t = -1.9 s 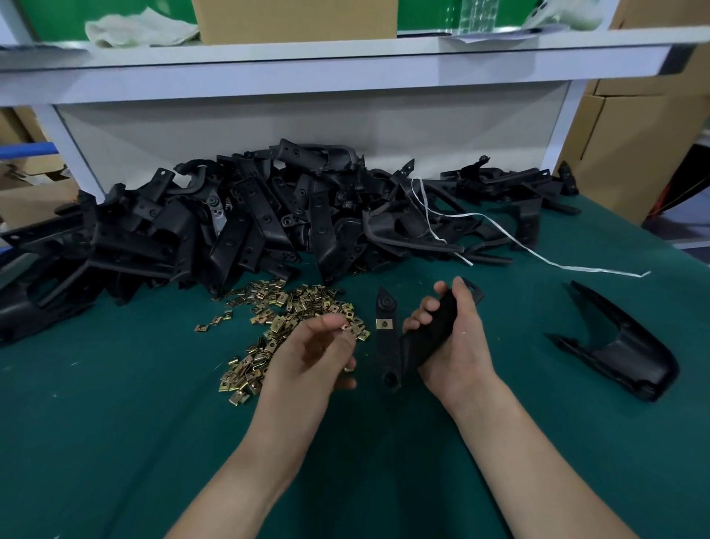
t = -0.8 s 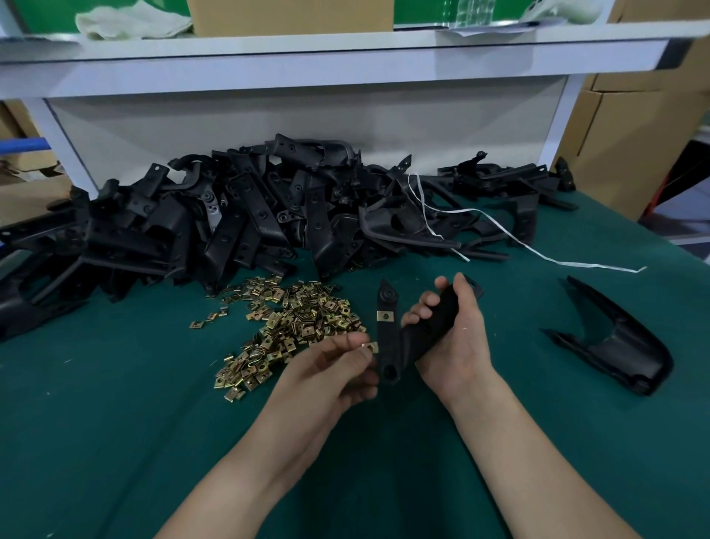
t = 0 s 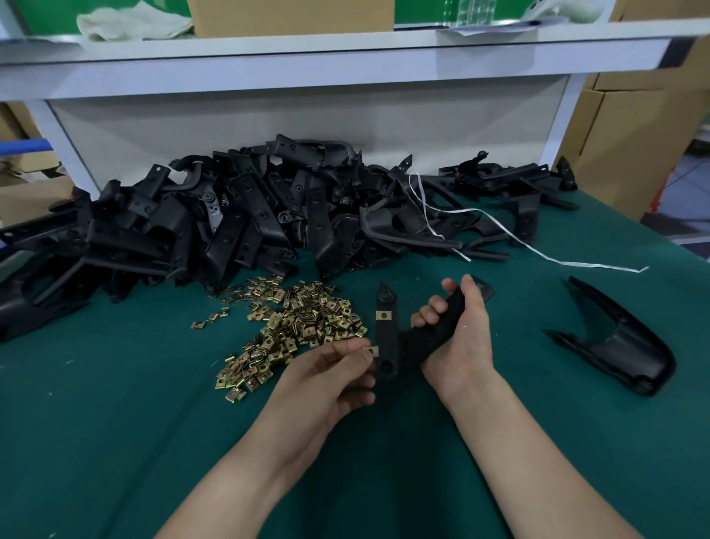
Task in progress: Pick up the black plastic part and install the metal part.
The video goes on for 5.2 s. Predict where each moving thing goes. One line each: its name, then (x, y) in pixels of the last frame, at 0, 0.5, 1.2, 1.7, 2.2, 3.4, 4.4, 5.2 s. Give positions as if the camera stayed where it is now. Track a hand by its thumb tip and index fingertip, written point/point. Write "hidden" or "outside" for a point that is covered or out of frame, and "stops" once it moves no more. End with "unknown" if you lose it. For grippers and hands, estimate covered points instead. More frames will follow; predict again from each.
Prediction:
black plastic bracket: (415, 342) (421, 344) (422, 344) (412, 339) (380, 328) (381, 330) (380, 330) (314, 315)
brass metal clip: (372, 351) (378, 357) (381, 362) (365, 345) (333, 332) (341, 336) (337, 330) (257, 290)
left hand: (369, 354)/(373, 344) (374, 358)/(375, 348) (379, 363)/(378, 353) (400, 352)/(380, 377) (362, 340)/(329, 352) (360, 346)/(332, 362) (355, 338)/(333, 353) (266, 292)/(261, 277)
right hand: (461, 273)/(443, 284) (466, 273)/(447, 284) (466, 273)/(447, 284) (469, 277)/(448, 288) (418, 277)/(411, 288) (418, 279)/(407, 287) (415, 281)/(408, 289) (423, 264)/(382, 270)

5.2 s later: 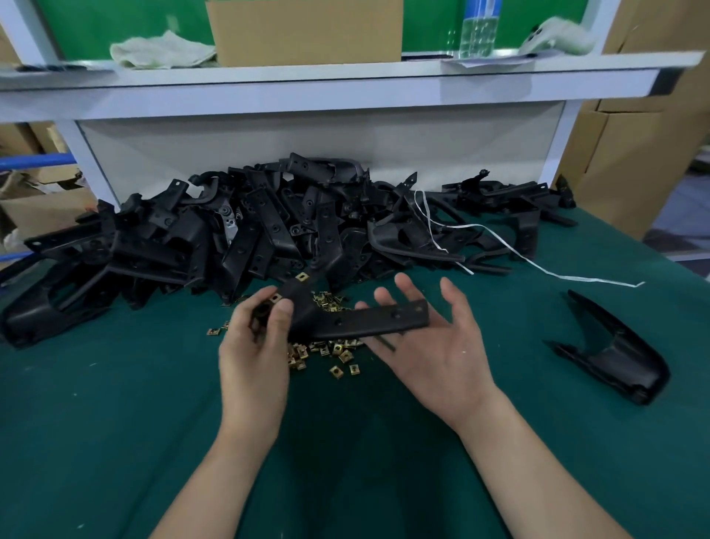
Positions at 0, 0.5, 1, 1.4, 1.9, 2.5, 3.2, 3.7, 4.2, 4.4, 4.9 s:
black plastic bracket: (327, 322) (369, 371) (365, 369) (365, 370) (362, 368) (360, 368) (358, 351) (338, 290) (348, 285) stops
brass metal clip: (275, 298) (334, 327) (333, 323) (332, 326) (337, 322) (333, 325) (326, 335) (321, 342) (327, 336) (328, 330) (325, 325)
left hand: (283, 300)/(279, 286) (336, 339)/(340, 317) (340, 341)/(339, 320) (331, 342)/(340, 322) (343, 342)/(337, 304) (331, 340)/(337, 318) (307, 315)/(322, 323) (302, 314)/(336, 330) (304, 306)/(341, 323) (301, 313)/(334, 325) (324, 326)/(337, 337)
right hand: (429, 276)/(391, 281) (355, 325)/(350, 304) (356, 336)/(359, 309) (354, 339)/(358, 309) (363, 333)/(360, 303) (357, 332)/(356, 306) (354, 330)/(342, 329) (364, 313)/(357, 344) (370, 309)/(363, 336) (372, 307)/(362, 331) (368, 314)/(358, 332)

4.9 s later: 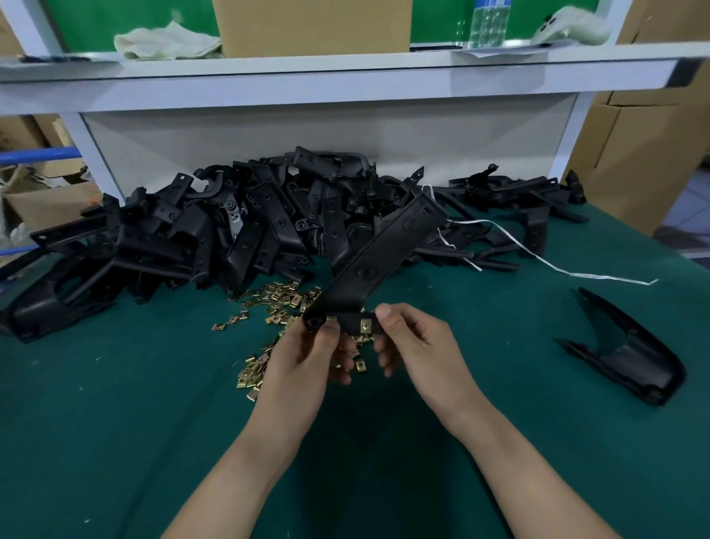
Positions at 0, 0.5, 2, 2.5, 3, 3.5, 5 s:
black plastic bracket: (359, 279) (394, 316) (365, 359) (370, 358) (371, 356) (371, 357) (509, 418)
brass metal clip: (332, 321) hidden (344, 326) (350, 328) (350, 329) (350, 330) (482, 386)
left hand: (331, 322)/(344, 334) (337, 331)/(349, 336) (363, 346)/(351, 315) (365, 345)/(357, 317) (367, 346)/(356, 315) (369, 347)/(356, 317) (507, 399)/(501, 382)
right hand: (376, 310)/(366, 328) (371, 334)/(363, 340) (384, 340)/(372, 312) (393, 335)/(384, 309) (398, 334)/(388, 307) (399, 335)/(389, 308) (543, 383)/(495, 348)

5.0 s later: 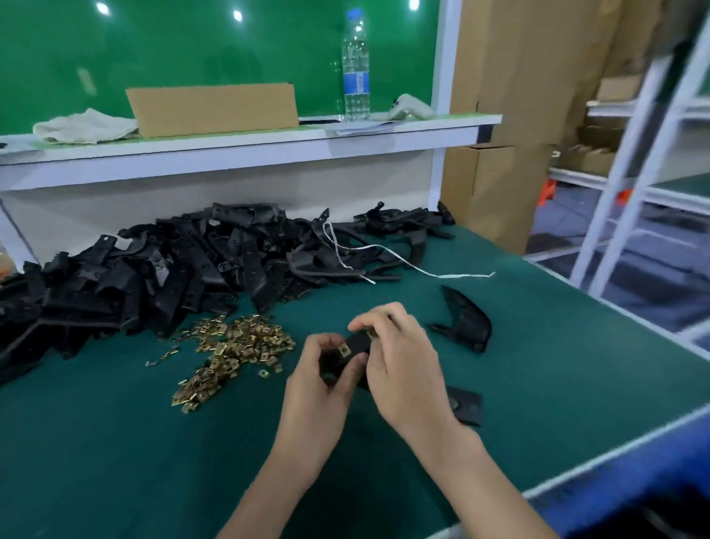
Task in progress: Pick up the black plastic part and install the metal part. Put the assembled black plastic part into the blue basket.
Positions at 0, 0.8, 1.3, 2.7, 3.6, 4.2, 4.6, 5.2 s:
black plastic bracket: (318, 267) (318, 267) (318, 267) (318, 267) (325, 267) (349, 278) (356, 314) (330, 334)
white string: (390, 252) (390, 252) (390, 252) (390, 252) (379, 254) (371, 315) (373, 321) (363, 318)
left hand: (361, 356)/(352, 343) (667, 483)/outside (400, 388)/(416, 402) (241, 347)/(221, 322) (246, 349)/(231, 327) (243, 352)/(230, 332) (234, 370)/(228, 346) (278, 364)/(260, 344)
right hand: (378, 339)/(352, 325) outside (389, 366)/(383, 345) (248, 337)/(242, 319) (325, 286)/(329, 272) (371, 289)/(368, 276) (345, 307)/(355, 309) (306, 348)/(320, 320)

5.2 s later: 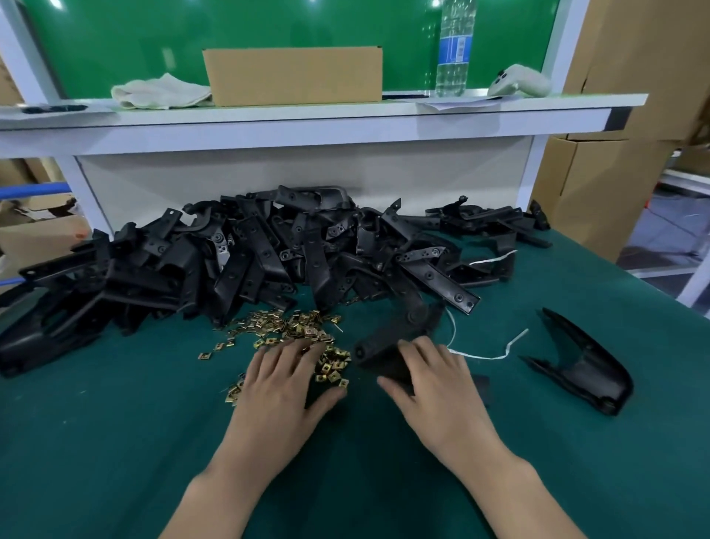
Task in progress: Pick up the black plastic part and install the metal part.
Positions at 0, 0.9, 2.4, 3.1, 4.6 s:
black plastic bracket: (405, 356) (395, 371) (404, 374) (401, 376) (408, 380)
brass metal clip: hidden hidden (355, 370) (344, 360) (332, 351)
left hand: (343, 388)/(321, 355) (313, 380)/(306, 370) (349, 370)/(351, 355) (336, 369)/(343, 361) (330, 361)/(334, 336)
right hand: (378, 372)/(394, 336) (350, 394)/(374, 382) (360, 377)/(364, 382) (359, 378)/(365, 391) (391, 359)/(405, 399)

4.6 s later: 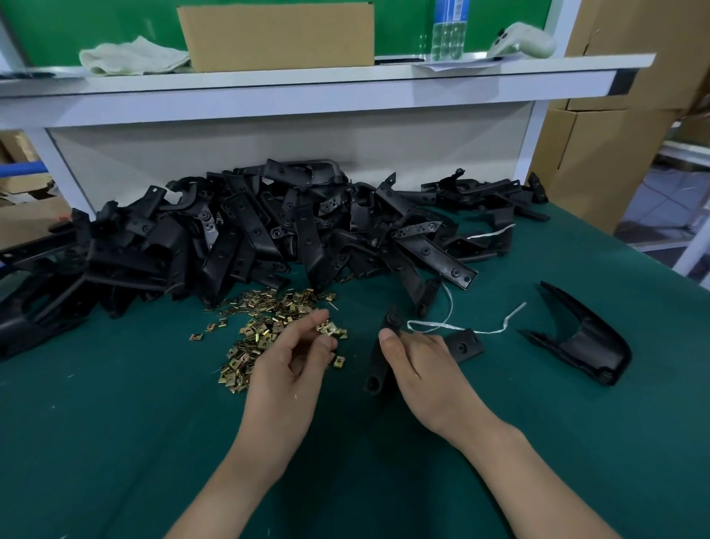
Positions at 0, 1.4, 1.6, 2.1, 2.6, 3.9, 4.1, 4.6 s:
black plastic bracket: (405, 356) (394, 363) (394, 364) (392, 363) (387, 364) (382, 365) stops
brass metal clip: (326, 328) (341, 335) (343, 334) (340, 333) (354, 346) stops
left hand: (324, 338)/(328, 313) (331, 337)/(345, 337) (330, 335)/(346, 348) (331, 337)/(343, 339) (343, 351)/(354, 337) (350, 350)/(352, 337) stops
right hand: (387, 335)/(401, 374) (372, 341)/(394, 380) (373, 340)/(393, 380) (354, 360)/(367, 377) (349, 364)/(350, 366) (339, 375)/(349, 372) stops

